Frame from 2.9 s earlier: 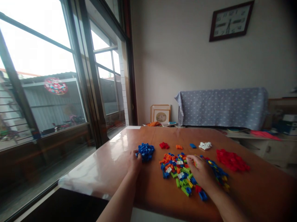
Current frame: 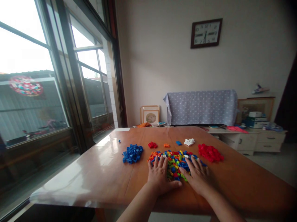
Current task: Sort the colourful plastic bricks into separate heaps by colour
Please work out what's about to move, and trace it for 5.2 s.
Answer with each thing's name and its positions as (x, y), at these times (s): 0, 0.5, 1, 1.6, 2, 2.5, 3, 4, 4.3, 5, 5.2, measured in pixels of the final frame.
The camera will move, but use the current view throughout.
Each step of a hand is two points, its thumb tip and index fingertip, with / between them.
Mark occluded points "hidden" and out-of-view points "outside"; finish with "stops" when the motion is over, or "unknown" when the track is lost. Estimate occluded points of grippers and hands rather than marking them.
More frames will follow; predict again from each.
small white brick: (187, 157) (187, 157) (187, 157) (185, 152) (186, 139) hidden hidden hidden hidden hidden hidden
right hand: (182, 169)/(186, 159) (177, 169)/(180, 160) (182, 166)/(185, 158) (188, 150)/(187, 148) (182, 139)/(182, 145) (183, 142)/(184, 149) stops

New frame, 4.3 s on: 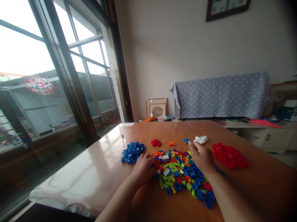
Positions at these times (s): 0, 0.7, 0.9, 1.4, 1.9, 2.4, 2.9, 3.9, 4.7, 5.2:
thin orange brick: hidden (156, 161) (155, 157) (164, 145) (171, 143) stops
left hand: (155, 169)/(157, 166) (154, 163)/(156, 162) (152, 159)/(155, 158) (162, 146)/(162, 147) (168, 144)/(169, 144) (172, 146)/(169, 144) (169, 142)/(168, 143) (162, 160)/(165, 157) (147, 159)/(153, 155) (151, 159)/(156, 155)

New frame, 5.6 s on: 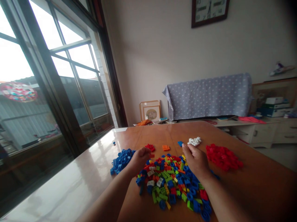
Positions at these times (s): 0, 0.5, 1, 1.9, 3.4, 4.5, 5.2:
heap of mixed-colour plastic bricks: (174, 182) (174, 182) (174, 182) (174, 182) (174, 182) (180, 185) (178, 184)
thin orange brick: (152, 156) (158, 147) (161, 148) (165, 149) stops
left hand: (152, 155)/(152, 155) (156, 147)/(158, 146) (159, 146)/(160, 145) (166, 153)/(164, 147) (169, 166)/(168, 156) (174, 182)/(177, 166) (155, 171)/(158, 171)

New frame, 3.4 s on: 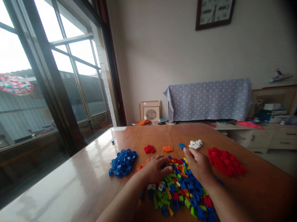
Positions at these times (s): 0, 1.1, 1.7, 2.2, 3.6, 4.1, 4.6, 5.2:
small red brick: hidden hidden hidden hidden (155, 153) (154, 147) (153, 147) (150, 150)
left hand: (171, 170)/(170, 159) (178, 186)/(180, 170) (157, 174)/(160, 174) (147, 161)/(153, 157) (146, 159)/(151, 155) (147, 162)/(151, 159) unknown
right hand: (185, 151)/(190, 160) (184, 151)/(186, 159) (186, 153)/(187, 159) (176, 159)/(179, 165) (160, 157)/(162, 159) (157, 150)/(159, 152) (154, 149)/(156, 147) (159, 155)/(159, 156)

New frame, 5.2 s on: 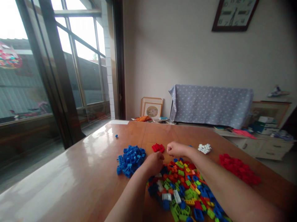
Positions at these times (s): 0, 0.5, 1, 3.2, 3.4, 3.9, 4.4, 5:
left hand: (160, 163)/(164, 161) (161, 165)/(166, 164) (159, 159)/(161, 160) (165, 163)/(166, 166) (169, 166)/(169, 168) (170, 168)/(170, 167) (181, 176)/(183, 172) (156, 152)/(157, 150)
right hand: (171, 155)/(170, 156) (174, 164)/(173, 165) (170, 157)/(170, 157) (175, 154)/(172, 155) (176, 163)/(175, 166) (183, 165)/(179, 168) (192, 164)/(189, 166) (195, 159)/(191, 162)

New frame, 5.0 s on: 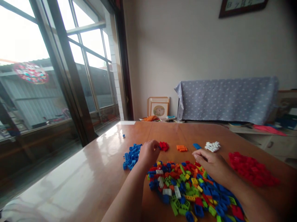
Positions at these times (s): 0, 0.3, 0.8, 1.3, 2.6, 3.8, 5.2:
heap of mixed-colour plastic bricks: (188, 189) (188, 189) (188, 189) (188, 189) (188, 189) (188, 189) (197, 186)
left hand: (157, 150)/(159, 148) (139, 144)/(140, 144) (143, 141)/(145, 138) (180, 163)/(183, 162) (178, 165)/(181, 155) (148, 149)/(150, 148) (143, 138)/(143, 137)
right hand: (196, 156)/(193, 159) (196, 155)/(194, 158) (197, 155)/(193, 155) (186, 163)/(183, 162) (184, 167)/(178, 155) (186, 162)/(181, 158) (146, 172)/(148, 167)

